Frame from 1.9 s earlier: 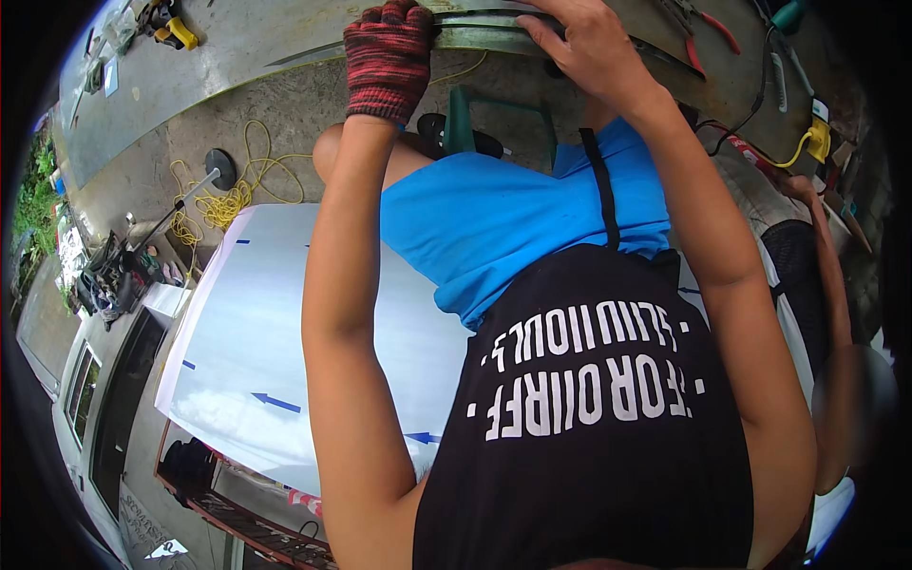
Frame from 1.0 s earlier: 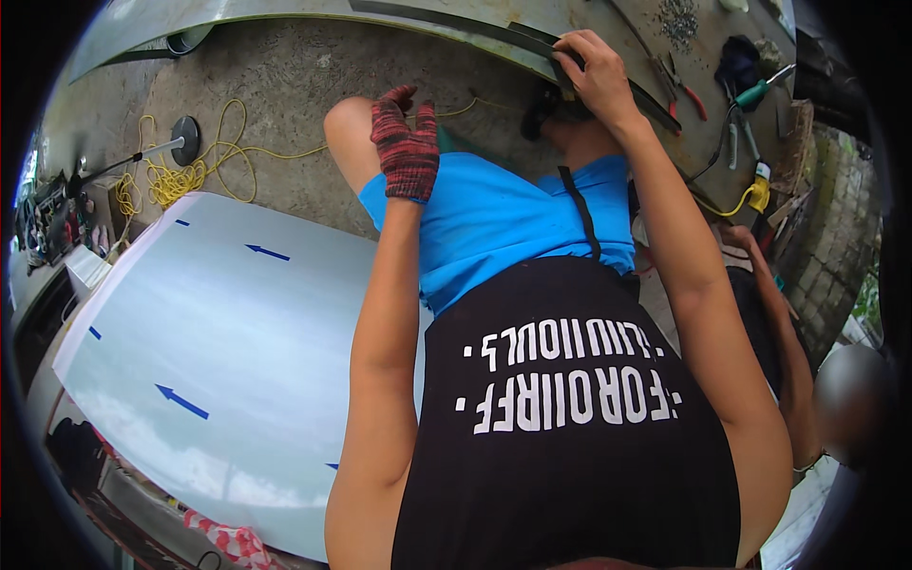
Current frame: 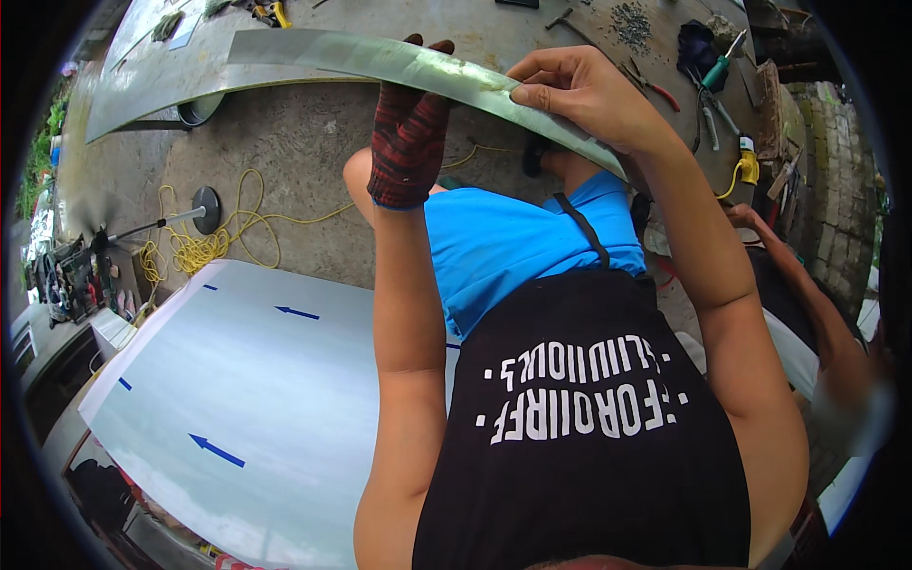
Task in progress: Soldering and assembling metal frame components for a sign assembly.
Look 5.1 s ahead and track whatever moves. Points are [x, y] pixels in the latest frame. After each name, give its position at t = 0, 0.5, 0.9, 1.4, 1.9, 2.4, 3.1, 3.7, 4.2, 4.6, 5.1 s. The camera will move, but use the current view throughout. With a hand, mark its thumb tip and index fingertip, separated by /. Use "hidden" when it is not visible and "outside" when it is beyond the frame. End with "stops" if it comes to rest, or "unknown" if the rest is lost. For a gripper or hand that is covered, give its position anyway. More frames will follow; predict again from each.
long curved sheet-metal frame strip: [467, 83] [453, 90] [461, 85] [515, 71] [514, 80] [516, 90] stops
left hand: [452, 99]/[426, 46] [431, 100]/[414, 56] [448, 96]/[430, 58] [476, 100]/[466, 72] [472, 79]/[471, 61] [472, 92]/[477, 83] [468, 90]/[473, 83] [472, 88]/[474, 82] [475, 93]/[476, 84] [471, 92]/[474, 84] [479, 91]/[479, 82]
right hand: [511, 99]/[503, 91] [506, 102]/[501, 90] [516, 90]/[510, 78] [544, 78]/[536, 71] [542, 94]/[532, 84] [560, 104]/[544, 93] [557, 103]/[547, 90] [561, 97]/[553, 83] [559, 97]/[553, 90] stops

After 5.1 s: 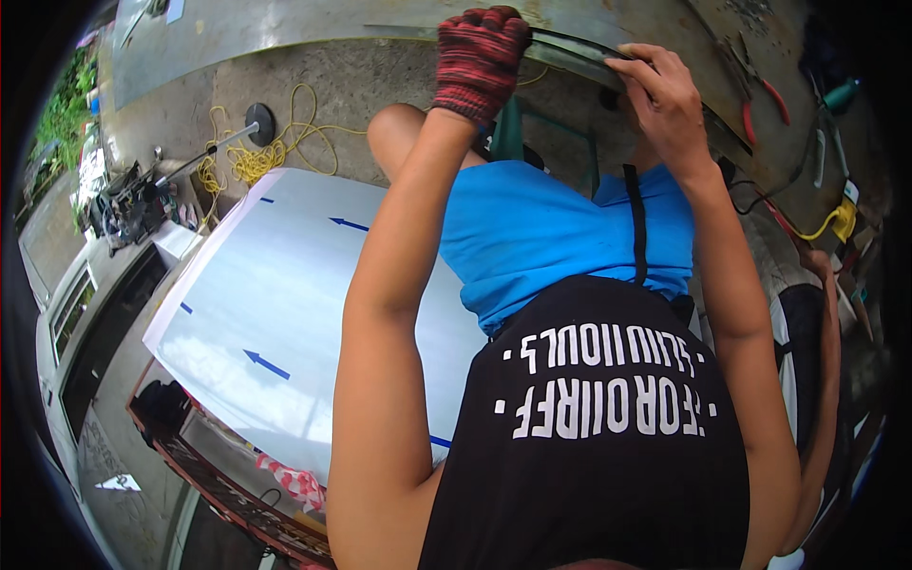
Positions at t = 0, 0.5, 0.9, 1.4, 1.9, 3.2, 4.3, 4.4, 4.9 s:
left hand: [523, 41]/[523, 30] [517, 44]/[519, 32] [468, 38]/[459, 24] [472, 42]/[465, 27] [511, 44]/[516, 33] [506, 41]/[515, 32] [499, 99]/[482, 90] [501, 96]/[490, 89] [486, 54]/[477, 62]

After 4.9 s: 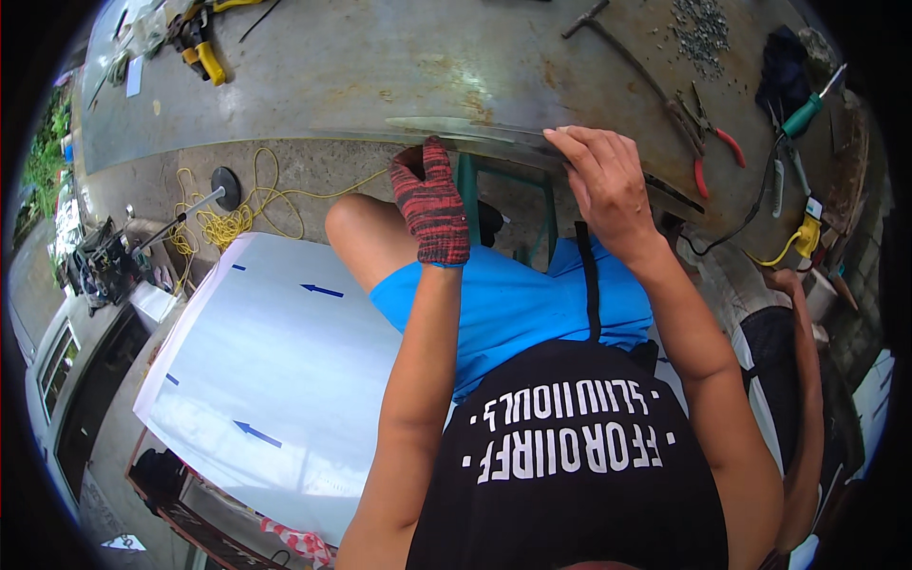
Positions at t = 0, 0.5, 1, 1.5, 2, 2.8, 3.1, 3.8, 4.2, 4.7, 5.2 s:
long curved sheet-metal frame strip: [513, 140] [515, 143] [518, 145] [513, 126] [510, 130] [516, 132] [521, 134] [518, 145] [530, 151] stops
left hand: [431, 141]/[424, 146] [449, 135]/[446, 144] [463, 136]/[458, 143] [463, 114]/[453, 106] [451, 113]/[449, 111] [456, 118]/[440, 106] [453, 121]/[446, 116] [449, 126]/[453, 136] [448, 130]/[447, 131] stops
right hand: [578, 167]/[554, 132] [577, 169]/[552, 144] [574, 165]/[554, 148] [576, 154]/[561, 141] [572, 152]/[561, 139] [570, 160]/[562, 143] [570, 159]/[566, 136] [632, 114]/[631, 94] [730, 83]/[730, 69] [711, 57]/[709, 48] [676, 46]/[667, 38]

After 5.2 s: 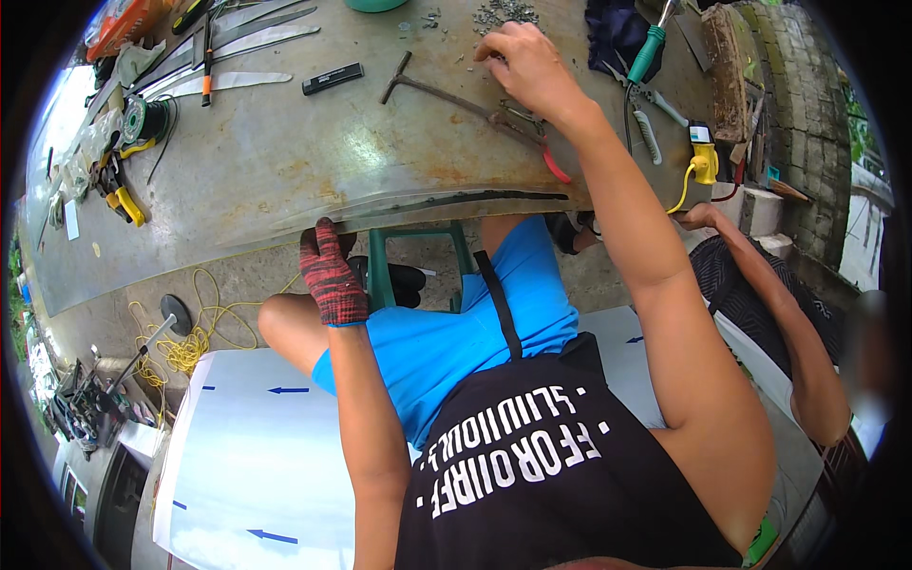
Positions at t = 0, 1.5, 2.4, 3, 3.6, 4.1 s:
long curved sheet-metal frame strip: [405, 205] [404, 208] [383, 201] [365, 213] [391, 206] [403, 210]
right hand: [493, 59]/[485, 55] [544, 59]/[544, 51] [402, 200]/[393, 193] [371, 211]/[360, 205] [500, 64]/[497, 52] [603, 9]/[606, 8]

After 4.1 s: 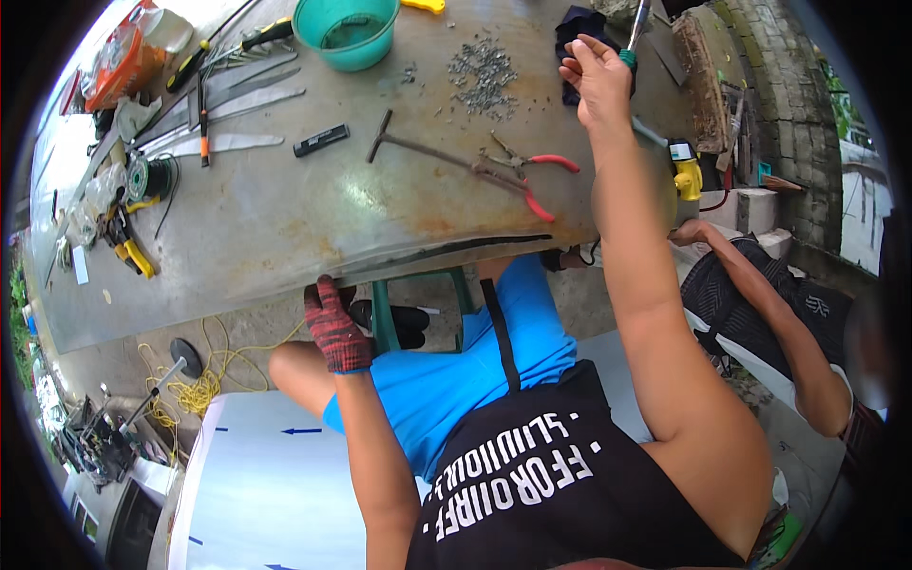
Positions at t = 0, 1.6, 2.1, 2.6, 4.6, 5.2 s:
long curved sheet-metal frame strip: [399, 258] [382, 250] [384, 257] [385, 259] [406, 254] [414, 251]
small flat metal applicator strip: hidden [418, 220] [392, 245] [389, 248] outside outside
right hand: [573, 40]/[577, 38] [452, 192]/[442, 178] [405, 242]/[397, 229] [398, 247]/[391, 235] outside [614, 39]/[611, 17]

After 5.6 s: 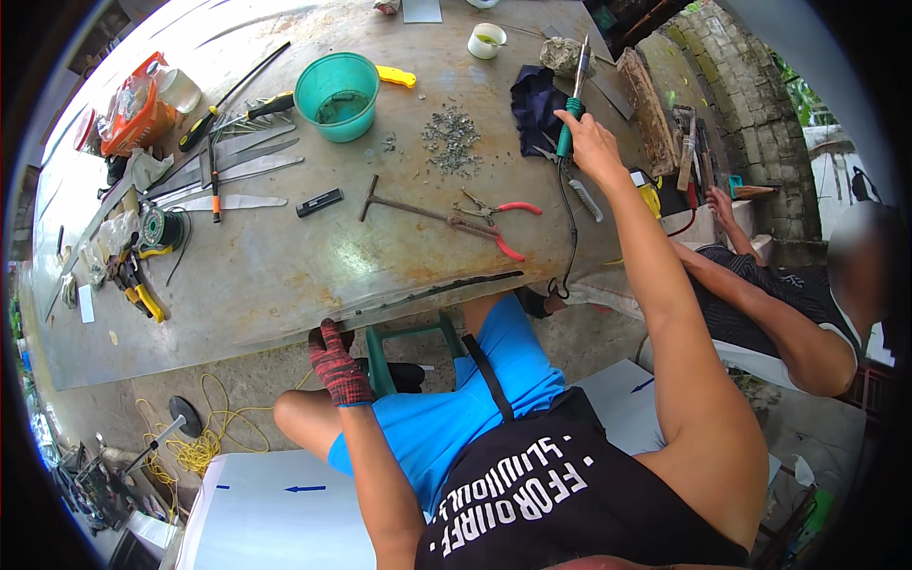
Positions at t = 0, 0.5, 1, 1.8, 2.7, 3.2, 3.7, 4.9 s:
long curved sheet-metal frame strip: [399, 301] [396, 303] [376, 298] [371, 306] stops
green-handled soldering iron: [574, 105] [591, 104] [402, 321] [404, 309] [399, 308] [397, 308] [401, 307] [409, 309]
right hand: [581, 137]/[561, 114] [580, 119]/[582, 109] [593, 182]/[552, 176] [452, 300]/[440, 292] [441, 308]/[428, 297] [437, 312]/[427, 299] [441, 313]/[428, 306] [462, 324]/[445, 323]

